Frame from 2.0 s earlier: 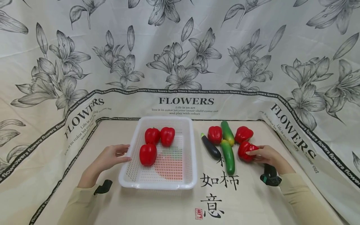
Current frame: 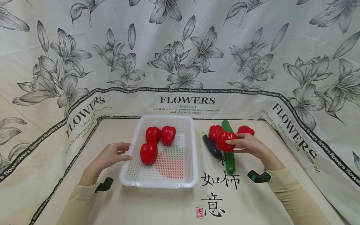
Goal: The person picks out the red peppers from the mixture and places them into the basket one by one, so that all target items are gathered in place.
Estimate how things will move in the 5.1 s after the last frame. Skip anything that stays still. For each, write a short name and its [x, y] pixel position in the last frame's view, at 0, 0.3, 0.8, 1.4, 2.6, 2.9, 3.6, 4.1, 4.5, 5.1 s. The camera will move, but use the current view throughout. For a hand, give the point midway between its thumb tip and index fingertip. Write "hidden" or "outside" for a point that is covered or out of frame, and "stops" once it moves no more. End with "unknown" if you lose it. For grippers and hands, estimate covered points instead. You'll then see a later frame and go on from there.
red bell pepper: [227, 141] [221, 141] [211, 140] [197, 137] [178, 138] [172, 139] [167, 141] [166, 145] [165, 147] [165, 150]
right hand: [234, 138] [229, 137] [220, 136] [205, 133] [184, 136] [179, 137] [172, 140] [171, 142] [171, 145] [170, 147]

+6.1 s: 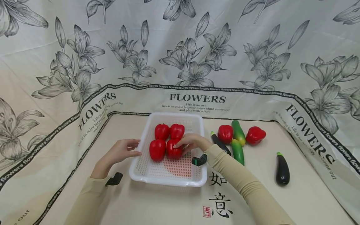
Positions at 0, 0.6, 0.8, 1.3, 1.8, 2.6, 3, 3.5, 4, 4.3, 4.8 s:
right hand: [179, 145] [183, 146] [184, 145] [189, 141] [198, 133] [219, 122] [230, 119] [243, 119] [255, 123] [261, 127] [268, 132]

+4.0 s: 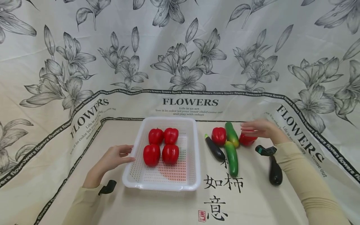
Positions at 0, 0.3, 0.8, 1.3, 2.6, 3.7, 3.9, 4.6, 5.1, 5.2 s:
right hand: [246, 125] [253, 128] [260, 133] [261, 137] [255, 136] [256, 138] [257, 138] [260, 136] [258, 134] [257, 134]

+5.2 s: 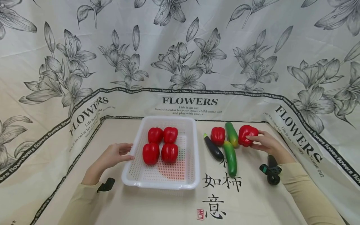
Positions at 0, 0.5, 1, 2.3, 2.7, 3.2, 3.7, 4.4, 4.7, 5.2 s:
red bell pepper: [247, 136] [242, 137] [234, 139] [208, 142] [199, 142] [188, 143] [176, 146] [164, 150] [159, 154] [153, 165]
right hand: [256, 134] [251, 135] [242, 136] [216, 138] [207, 138] [195, 138] [183, 141] [172, 146] [167, 150] [162, 161]

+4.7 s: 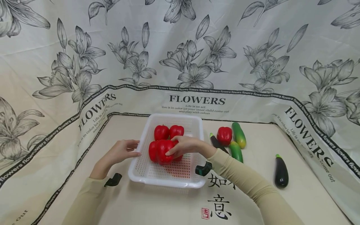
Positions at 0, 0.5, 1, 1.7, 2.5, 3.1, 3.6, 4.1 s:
red bell pepper: [165, 152] [159, 162] [157, 166] [156, 167] [153, 167] stops
right hand: [173, 148] [168, 159] [166, 163] [165, 164] [164, 164] [167, 162] [174, 153] [187, 141]

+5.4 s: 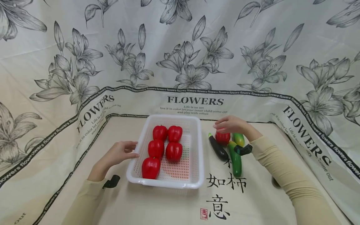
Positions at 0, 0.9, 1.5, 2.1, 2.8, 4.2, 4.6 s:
right hand: [219, 126] [234, 127] [233, 129] [231, 131] [230, 133] [232, 133] [235, 128]

